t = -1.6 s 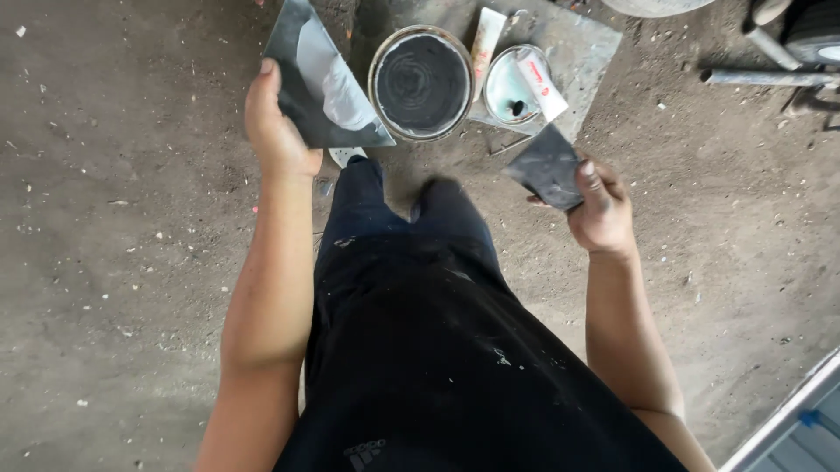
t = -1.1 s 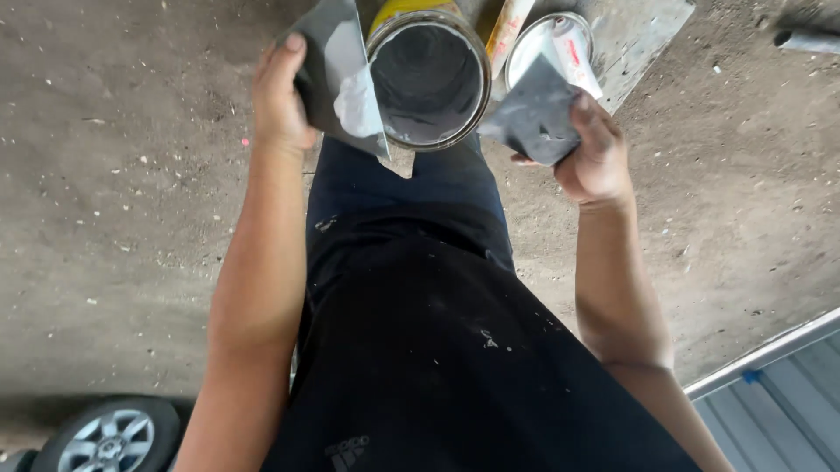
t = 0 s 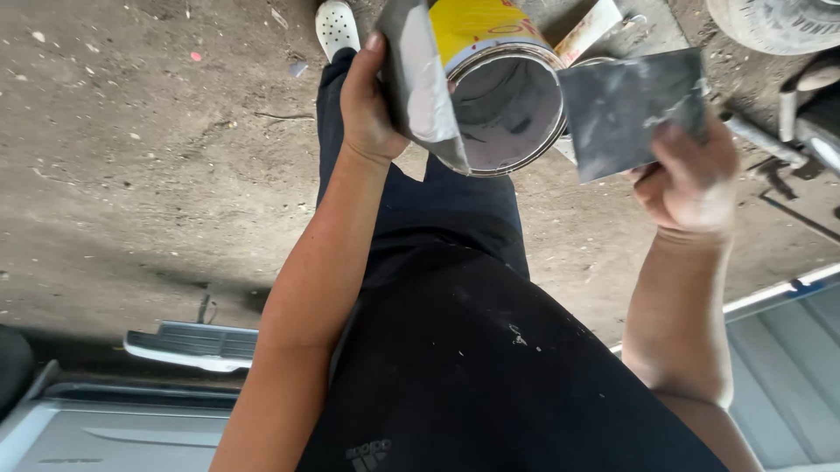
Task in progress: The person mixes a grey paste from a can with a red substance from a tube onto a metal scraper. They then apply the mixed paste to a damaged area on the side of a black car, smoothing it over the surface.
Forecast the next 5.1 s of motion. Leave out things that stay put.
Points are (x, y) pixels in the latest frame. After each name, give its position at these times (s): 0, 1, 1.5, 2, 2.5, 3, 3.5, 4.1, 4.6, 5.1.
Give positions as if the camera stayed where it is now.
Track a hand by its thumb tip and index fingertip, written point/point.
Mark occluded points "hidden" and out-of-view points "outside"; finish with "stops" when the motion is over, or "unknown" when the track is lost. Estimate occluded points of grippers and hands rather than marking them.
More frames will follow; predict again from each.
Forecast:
large metal scraper with grey paste: (417, 85) (502, 42) (509, 59) (489, 62) (471, 70) (478, 70) (467, 71) (467, 71) (474, 63) outside
dark metal scraper: (633, 111) hidden hidden hidden hidden hidden (447, 143) (444, 125) (458, 108) (503, 128)
left hand: (371, 39)/(419, 25) (464, 28)/(474, 32) (471, 39)/(474, 37) (448, 38)/(459, 45) (427, 49)/(438, 68) (432, 42)/(445, 53) (416, 43)/(432, 53) (413, 38)/(433, 44) (421, 29)/(442, 25) outside
right hand: (658, 129)/(645, 107) (448, 92)/(451, 68) (468, 95)/(474, 68) (485, 103)/(479, 88) (470, 124)/(476, 109) (455, 129)/(471, 120) (448, 122)/(457, 104) (446, 95)/(448, 86) (473, 89)/(464, 76) (522, 136)/(512, 123)

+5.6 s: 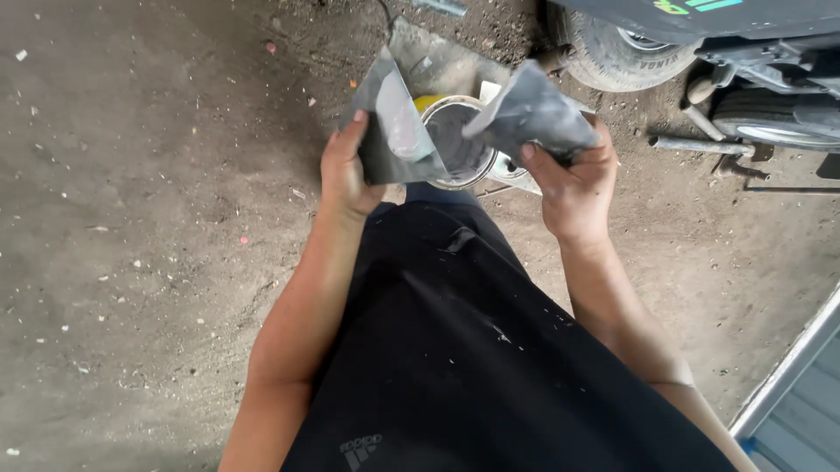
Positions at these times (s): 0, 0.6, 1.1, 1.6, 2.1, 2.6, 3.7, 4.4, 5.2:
large metal scraper with grey paste: (394, 128) (376, 144) (343, 146) (374, 160) (391, 175) (420, 277) (348, 132) (383, 166) (438, 157)
dark metal scraper: (532, 115) (451, 191) (433, 185) (426, 162) (504, 138) (436, 153) (420, 198) (437, 149) (508, 198)
left hand: (361, 113)/(377, 102) (327, 124)/(345, 102) (296, 140)/(307, 119) (323, 135)/(342, 120) (339, 147)/(360, 126) (414, 245)/(431, 227) (291, 125)/(310, 101) (375, 187)/(380, 141) (405, 131)/(404, 92)
right hand: (528, 148)/(547, 127) (459, 207)/(450, 185) (450, 204)/(418, 166) (420, 191)/(420, 145) (482, 238)/(499, 126) (494, 282)/(438, 156) (460, 220)/(439, 169) (418, 216)/(420, 163) (492, 251)/(515, 203)

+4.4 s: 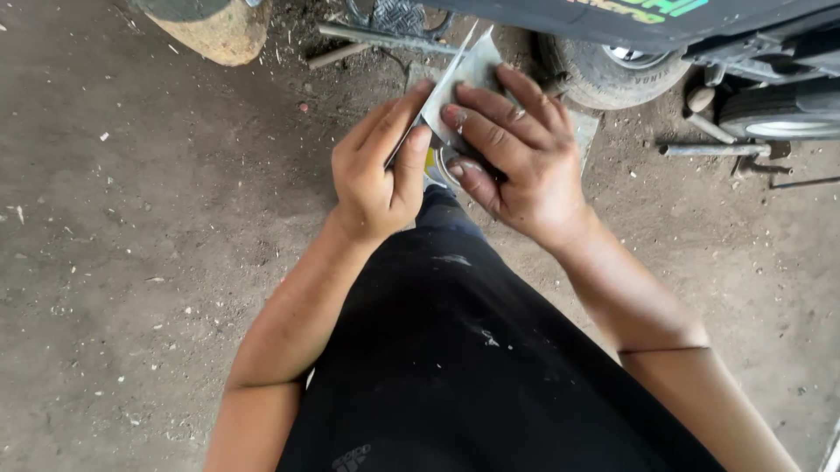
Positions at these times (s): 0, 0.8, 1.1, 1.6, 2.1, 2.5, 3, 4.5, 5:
large metal scraper with grey paste: (427, 105) (468, 95) (519, 95) (505, 74) (571, 80) (611, 147) (491, 165) (484, 191) (454, 230)
dark metal scraper: (466, 94) (528, 120) (588, 117) (659, 62) (608, 133) (613, 68) (461, 98) (457, 128) (417, 167)
white tube with red label: (543, 155) (543, 155) (543, 155) (543, 155) (543, 151) (543, 148) (544, 143) (561, 149) (513, 187)
left hand: (422, 124)/(424, 84) (442, 71)/(438, 49) (471, 79)/(485, 61) (466, 63)/(459, 65) (545, 74)/(535, 60) (598, 124)/(594, 121) (468, 152)/(466, 147) (469, 176)/(472, 157) (435, 218)/(436, 195)
right hand: (455, 156)/(454, 107) (521, 172)/(534, 123) (595, 165)/(597, 114) (728, 64)/(684, 30) (644, 130)/(617, 132) (694, 60)/(635, 49) (536, 158)/(546, 134) (552, 159)/(551, 129) (504, 191)/(504, 167)

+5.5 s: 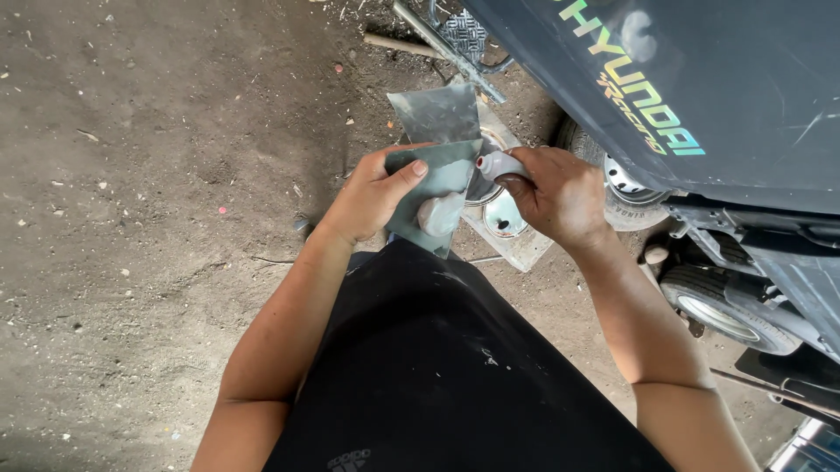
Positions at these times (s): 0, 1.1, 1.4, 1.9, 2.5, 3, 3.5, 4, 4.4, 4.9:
large metal scraper with grey paste: (436, 191) (340, 198) (341, 204) (350, 205) (361, 204) (365, 206) (365, 205) (382, 201) (404, 194) (361, 173)
dark metal scraper: (436, 115) (305, 121) (305, 127) (318, 129) (335, 128) (342, 130) (347, 130) (363, 123) (391, 116) (337, 95)
white tube with red label: (507, 165) (402, 159) (394, 166) (401, 169) (415, 170) (417, 172) (418, 174) (434, 168) (462, 162) (488, 168)
left hand: (425, 167)/(437, 155) (321, 176)/(327, 153) (320, 182)/(328, 158) (331, 183)/(342, 161) (346, 183)/(354, 163) (350, 184)/(364, 167) (354, 187)/(363, 168) (368, 180)/(378, 162) (393, 171)/(401, 153) (333, 151)/(344, 138)
right hand: (494, 175)/(511, 157) (407, 167)/(409, 144) (398, 173)/(401, 148) (406, 178)/(406, 151) (417, 179)/(423, 159) (422, 183)/(424, 161) (423, 184)/(425, 163) (439, 180)/(444, 161) (459, 171)/(472, 153) (472, 158)/(481, 145)

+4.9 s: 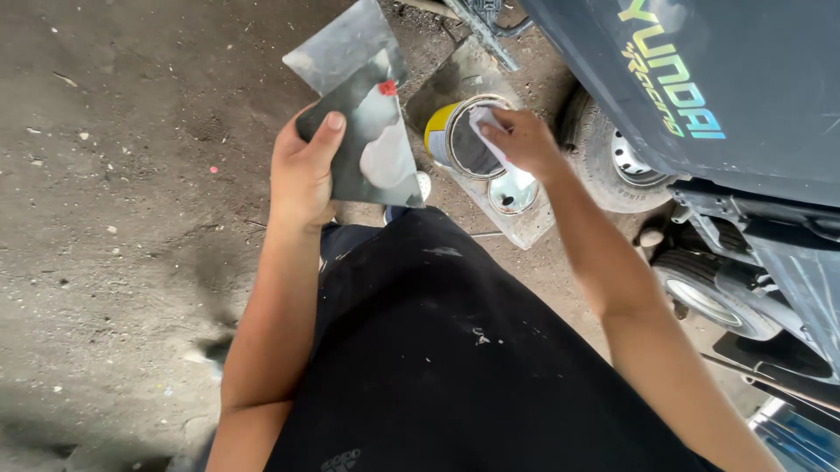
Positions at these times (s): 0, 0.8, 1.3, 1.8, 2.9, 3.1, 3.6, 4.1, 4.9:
large metal scraper with grey paste: (367, 142) (415, 174) (398, 301) (451, 364) outside outside outside outside outside
dark metal scraper: (344, 50) (449, 73) (469, 239) outside outside outside outside outside outside
white tube with red label: (499, 142) (469, 144) stops
left hand: (338, 115)/(350, 101) (393, 138)/(401, 133) (407, 265)/(428, 264) (451, 345)/(457, 338) outside/(518, 469) (517, 468)/(518, 455) (521, 465)/(529, 463) (518, 463)/(527, 464) outside/(538, 470)
right hand: (482, 130)/(492, 116) (527, 128)/(503, 99) (498, 274)/(480, 242) outside/(511, 466) outside outside outside outside outside

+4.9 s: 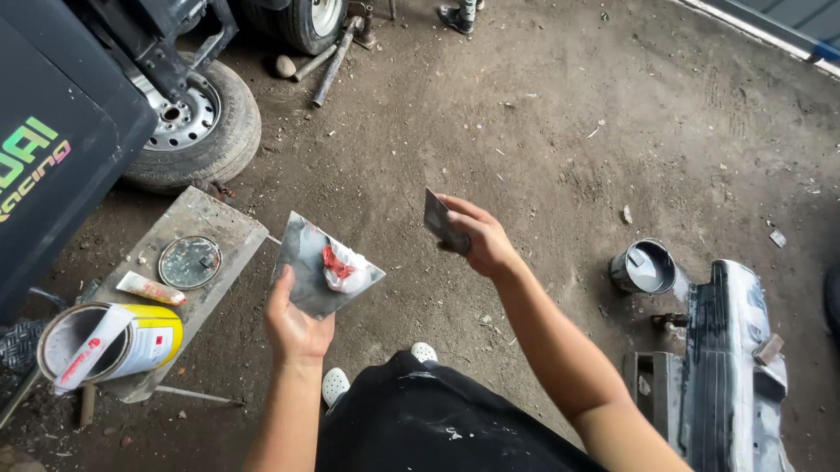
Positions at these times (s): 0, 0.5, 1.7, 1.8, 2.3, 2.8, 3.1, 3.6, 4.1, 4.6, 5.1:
large metal scraper with grey paste: (323, 267) (355, 263) (333, 264) (325, 266) (327, 256) (335, 264) (331, 268) (311, 254) (324, 264) (339, 253) (355, 264)
dark metal scraper: (445, 222) (392, 236) (381, 270) (388, 296) (376, 257) (374, 268) (395, 277) (375, 287) (404, 286) (373, 274) (395, 278)
left hand: (284, 267)/(301, 235) (341, 267)/(356, 255) (302, 266)/(319, 252) (289, 259)/(305, 238) (308, 256)/(317, 253) (320, 257)/(332, 253) (303, 264)/(318, 253) (302, 274)/(305, 257) (288, 267)/(300, 242) (331, 270)/(332, 253) (329, 258)/(342, 251)
right hand: (452, 215)/(437, 196) (392, 278)/(378, 236) (394, 296)/(375, 264) (391, 317)/(380, 300) (379, 299)/(361, 272) (385, 293)/(372, 261) (395, 296)/(381, 269) (386, 330)/(365, 309) (402, 313)/(397, 297) (375, 320)/(356, 299) (392, 299)/(378, 257)

